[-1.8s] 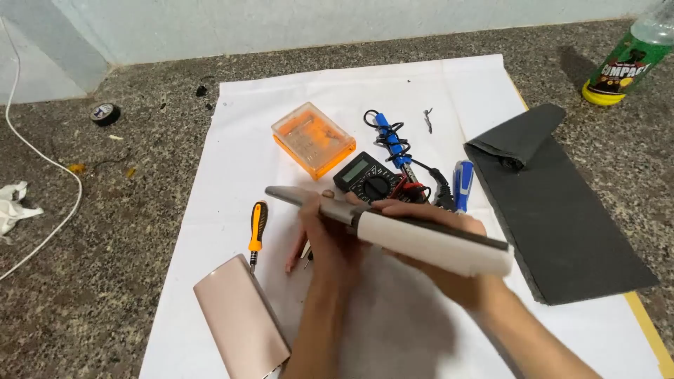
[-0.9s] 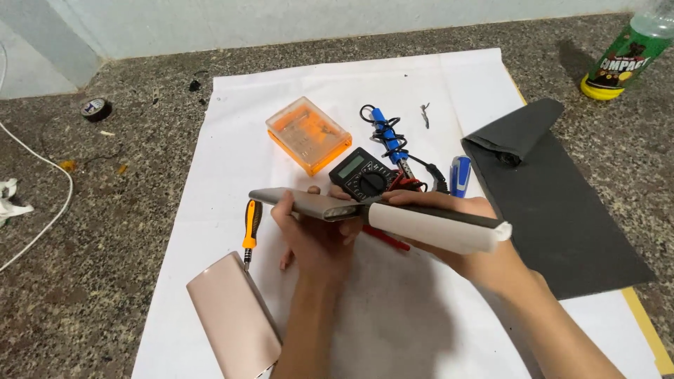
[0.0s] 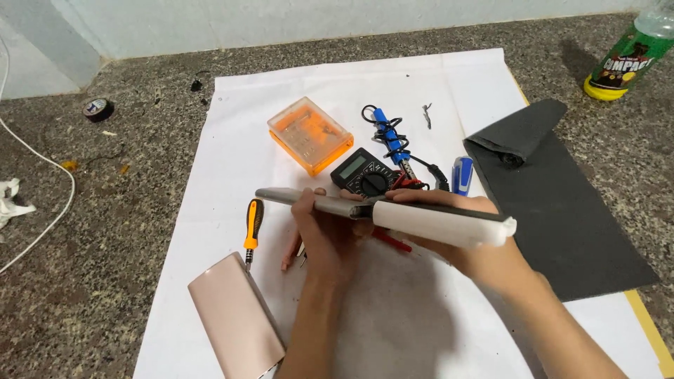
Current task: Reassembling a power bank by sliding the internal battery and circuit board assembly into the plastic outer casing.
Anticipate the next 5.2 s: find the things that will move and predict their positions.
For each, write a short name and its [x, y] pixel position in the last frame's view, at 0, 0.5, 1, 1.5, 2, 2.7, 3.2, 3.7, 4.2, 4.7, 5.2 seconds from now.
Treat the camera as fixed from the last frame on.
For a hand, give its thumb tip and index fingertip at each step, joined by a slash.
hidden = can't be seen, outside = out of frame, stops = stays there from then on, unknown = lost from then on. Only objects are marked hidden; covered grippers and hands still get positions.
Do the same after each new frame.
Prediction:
left hand: [304, 187]/[325, 191] [298, 185]/[329, 190] [296, 190]/[315, 191] [287, 192]/[313, 191] [301, 194]/[325, 191] [292, 186]/[317, 195] [292, 186]/[319, 195] [292, 187]/[320, 189] [293, 189]/[318, 193] [305, 187]/[344, 197] [319, 188]/[349, 197]
right hand: [401, 237]/[394, 199] [393, 233]/[391, 198] [393, 233]/[390, 200] [384, 236]/[383, 201] [376, 243]/[378, 203] [386, 232]/[385, 195] [386, 233]/[389, 195] [382, 236]/[382, 197] [397, 232]/[394, 195] [393, 231]/[395, 193] [390, 233]/[393, 196]

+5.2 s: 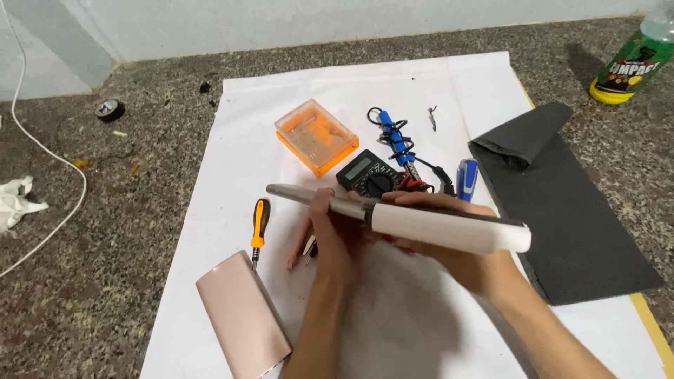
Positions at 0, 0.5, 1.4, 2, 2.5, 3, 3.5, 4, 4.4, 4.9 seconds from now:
white plastic casing with sandpaper: [449, 227] [441, 229] [440, 223] [463, 216] [457, 224] [451, 220] [454, 222] [455, 221] [459, 226] [452, 226]
left hand: [325, 188]/[355, 198] [320, 190]/[336, 194] [313, 195]/[324, 197] [317, 188]/[364, 204] [331, 189]/[370, 205] [318, 189]/[369, 205] [316, 190]/[358, 209] [316, 187]/[341, 205] [326, 189]/[367, 203] [318, 194]/[336, 200]
right hand: [394, 233]/[398, 197] [396, 234]/[395, 198] [401, 236]/[395, 201] [428, 226]/[415, 193] [412, 239]/[408, 204] [413, 231]/[404, 198] [427, 229]/[414, 194] [419, 237]/[410, 198] [417, 241]/[408, 204] [419, 240]/[406, 203]

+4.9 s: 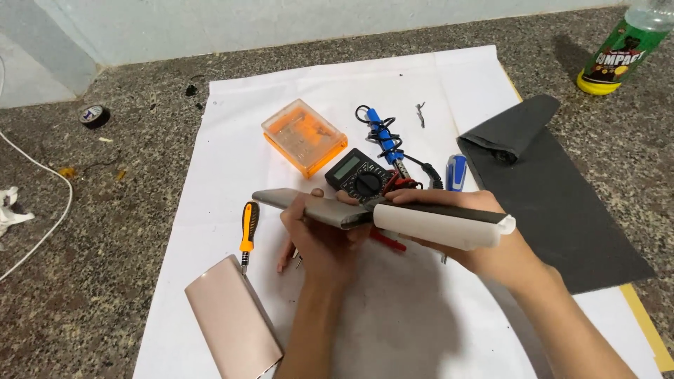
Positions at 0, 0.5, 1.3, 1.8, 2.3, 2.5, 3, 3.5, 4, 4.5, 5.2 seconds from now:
white plastic casing with sandpaper: [442, 224] [444, 233] [427, 234] [430, 223] [431, 217] [438, 216] [425, 229] [424, 227] [431, 225] [432, 218] [426, 227]
left hand: [306, 197]/[325, 201] [319, 193]/[354, 202] [295, 202]/[321, 196] [293, 199]/[312, 198] [309, 192]/[336, 197] [315, 191]/[333, 195] [284, 194]/[312, 191] [295, 193]/[314, 194] [306, 190]/[324, 193] [296, 194]/[312, 195] [289, 197]/[308, 194]
right hand: [410, 240]/[396, 202] [399, 248]/[389, 209] [385, 250]/[377, 208] [397, 237]/[387, 199] [387, 235]/[387, 199] [386, 234]/[387, 198] [379, 245]/[375, 209] [379, 240]/[376, 206] [383, 239]/[380, 202] [393, 231]/[392, 197] [377, 237]/[377, 202]

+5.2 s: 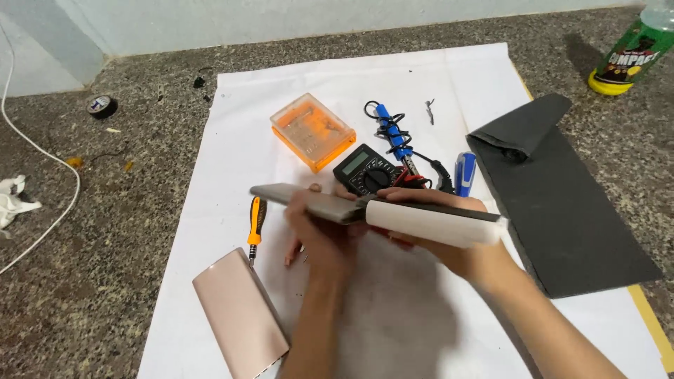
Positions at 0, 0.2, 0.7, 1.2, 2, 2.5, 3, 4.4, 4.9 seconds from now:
white plastic casing with sandpaper: [435, 223] [429, 225] [444, 232] [438, 218] [446, 227] [446, 234] [442, 209] [442, 214] [443, 220]
left hand: [297, 190]/[315, 189] [294, 194]/[315, 190] [309, 188]/[325, 187] [317, 189]/[327, 189] [307, 191]/[320, 191] [314, 188]/[332, 185] [310, 187]/[327, 192] [308, 188]/[335, 192] [325, 189]/[347, 191]
right hand: [385, 233]/[386, 197] [381, 238]/[379, 202] [375, 248]/[379, 207] [394, 228]/[396, 194] [390, 236]/[392, 201] [397, 240]/[392, 201] [397, 226]/[399, 190] [394, 226]/[398, 190] [390, 225]/[394, 188]

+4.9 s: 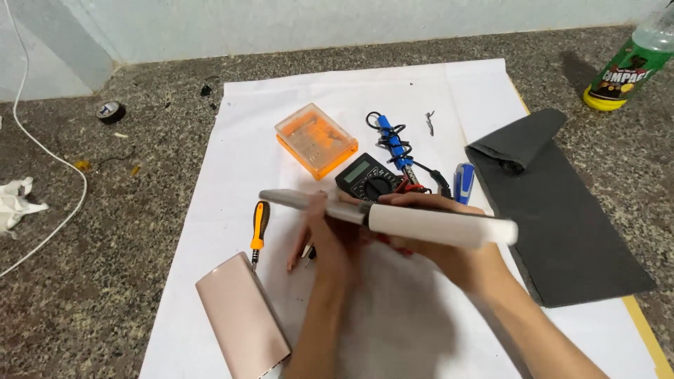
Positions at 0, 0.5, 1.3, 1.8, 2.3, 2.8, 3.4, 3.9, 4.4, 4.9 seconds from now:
white plastic casing with sandpaper: [441, 226] [443, 220] [450, 213] [438, 227] [440, 234] [433, 219] [427, 247] [431, 233] [425, 234] [427, 244]
left hand: [327, 194]/[348, 196] [311, 189]/[330, 192] [329, 186]/[368, 195] [314, 187]/[337, 194] [321, 187]/[358, 192] [314, 193]/[341, 196] [304, 199]/[322, 195] [307, 202]/[320, 198] [299, 204]/[315, 197] [310, 207]/[319, 200]
right hand: [390, 230]/[394, 194] [396, 233]/[397, 199] [398, 233]/[396, 200] [385, 243]/[386, 208] [389, 234]/[392, 199] [388, 237]/[391, 199] [373, 259]/[372, 222] [379, 248]/[379, 213] [375, 252]/[374, 213] [371, 257]/[370, 220]

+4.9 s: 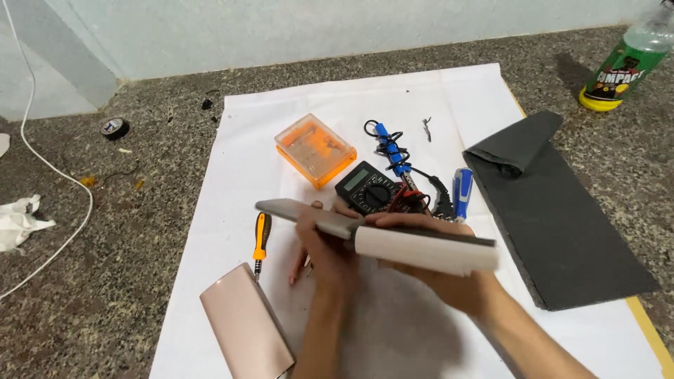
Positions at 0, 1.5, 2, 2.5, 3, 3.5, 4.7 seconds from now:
white plastic casing with sandpaper: [425, 249] [424, 233] [428, 233] [423, 244] [425, 238] [427, 242] [432, 246]
right hand: [370, 264]/[369, 228] [386, 251]/[382, 218] [378, 252]/[377, 214] [370, 263]/[369, 224] [378, 255]/[375, 219] [378, 261]/[374, 220] [396, 260]/[386, 222]

